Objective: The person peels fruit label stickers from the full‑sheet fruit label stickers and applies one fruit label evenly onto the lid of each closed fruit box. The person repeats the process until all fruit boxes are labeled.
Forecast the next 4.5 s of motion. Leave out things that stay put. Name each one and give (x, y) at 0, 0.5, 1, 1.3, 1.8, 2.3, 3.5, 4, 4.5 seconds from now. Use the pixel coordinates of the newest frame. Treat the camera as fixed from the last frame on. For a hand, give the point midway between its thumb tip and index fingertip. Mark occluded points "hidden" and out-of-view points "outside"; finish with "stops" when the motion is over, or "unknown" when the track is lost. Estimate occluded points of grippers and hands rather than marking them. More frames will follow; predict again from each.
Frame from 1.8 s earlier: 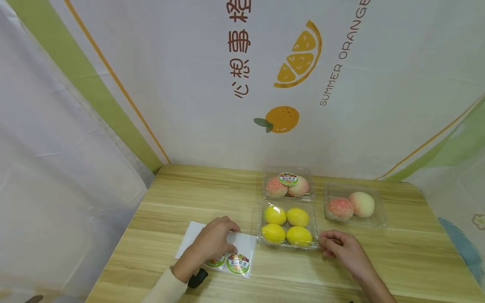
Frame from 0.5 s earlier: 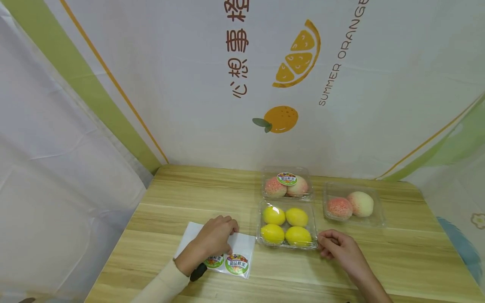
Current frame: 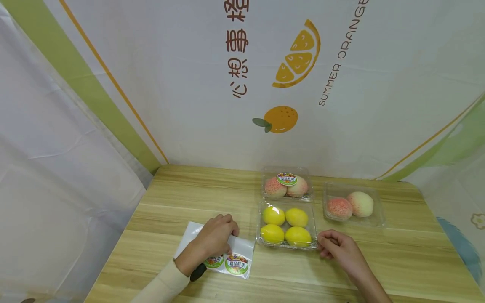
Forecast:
white label backing sheet: (217, 251) (217, 252) (217, 257) (217, 258) (224, 257) (245, 238) (270, 230) (273, 232) (272, 235)
oval fruit label sticker: (236, 264) (236, 264) (237, 269) (241, 264) (251, 254) (262, 228) (284, 214) (287, 218) (287, 220)
left hand: (231, 246) (231, 249) (229, 257) (227, 255) (233, 253) (245, 234) (268, 224) (271, 227) (273, 228)
right hand: (314, 238) (314, 239) (314, 239) (314, 239) (314, 239) (313, 238) (307, 210) (291, 208) (285, 209)

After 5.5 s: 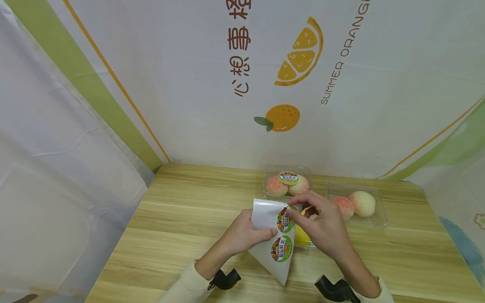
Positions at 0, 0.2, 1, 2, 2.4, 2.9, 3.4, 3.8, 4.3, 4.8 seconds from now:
white label backing sheet: (273, 236) (273, 237) (271, 237) (270, 237) (270, 238) (269, 237) (268, 236) (266, 236) (263, 234) (261, 234)
oval fruit label sticker: (286, 220) (286, 220) (286, 224) (284, 226) (284, 226) (283, 226) (282, 225) (280, 223) (277, 224) (276, 223)
left hand: (274, 227) (274, 224) (270, 217) (269, 215) (268, 215) (267, 215) (266, 214) (263, 213) (259, 212) (255, 210)
right hand: (285, 209) (285, 208) (283, 210) (283, 214) (283, 215) (283, 217) (284, 216) (284, 214) (283, 217) (285, 219)

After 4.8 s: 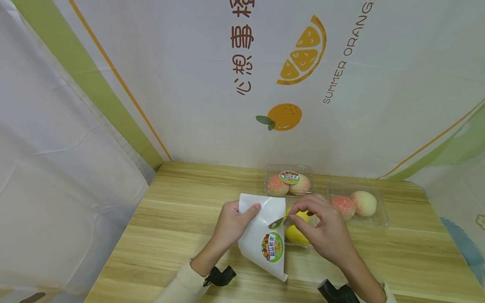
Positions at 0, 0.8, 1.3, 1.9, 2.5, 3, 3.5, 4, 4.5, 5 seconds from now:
white label backing sheet: (262, 232) (254, 222) (241, 228) (224, 233) (211, 232) (208, 229) (208, 231) (210, 231) (212, 229) (211, 227)
oval fruit label sticker: (277, 222) (282, 219) (284, 215) (284, 216) stops
left hand: (256, 209) (247, 209) (233, 213) (211, 216) (189, 213) (185, 211) (182, 211) (178, 221) (185, 217) (223, 210)
right hand: (287, 217) (292, 217) (293, 217) (294, 217) (294, 217) (294, 218) stops

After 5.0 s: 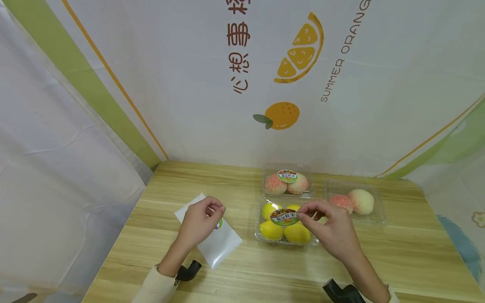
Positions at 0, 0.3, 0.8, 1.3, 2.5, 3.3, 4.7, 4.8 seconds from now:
left hand: (220, 210) (247, 214) (265, 218) (266, 218) (272, 214) stops

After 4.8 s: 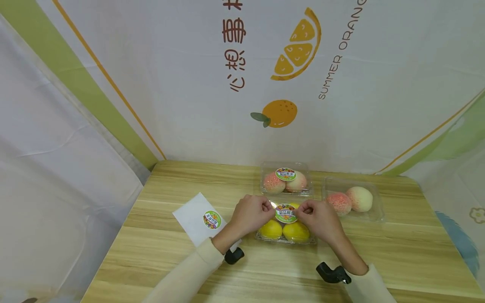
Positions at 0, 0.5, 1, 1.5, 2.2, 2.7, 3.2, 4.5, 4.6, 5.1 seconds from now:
left hand: (268, 213) (271, 213) (271, 214) (271, 214) (275, 214) (280, 223) (277, 223) (248, 213) (248, 214) (250, 221)
right hand: (293, 214) (293, 214) (292, 215) (293, 214) (287, 216) (279, 226) (281, 228) (314, 218) (314, 218) (312, 223)

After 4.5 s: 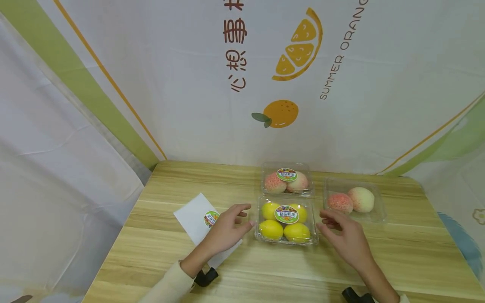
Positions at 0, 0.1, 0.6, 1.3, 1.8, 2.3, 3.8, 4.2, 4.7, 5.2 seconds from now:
oval fruit label sticker: (286, 215) (286, 215) (286, 215) (286, 215) (285, 215) (279, 215) (260, 209) (256, 207) (249, 204) (244, 201)
clear box of four lemons: (285, 221) (285, 221) (285, 221) (285, 221) (283, 222) (278, 221) (258, 216) (254, 215) (248, 211) (242, 208)
left hand: (249, 214) (249, 215) (251, 221) (252, 226) (250, 228) (244, 226) (225, 213) (221, 208) (215, 199) (210, 195)
right hand: (315, 219) (315, 219) (314, 224) (313, 227) (311, 228) (305, 229) (282, 230) (276, 230) (266, 232) (259, 230)

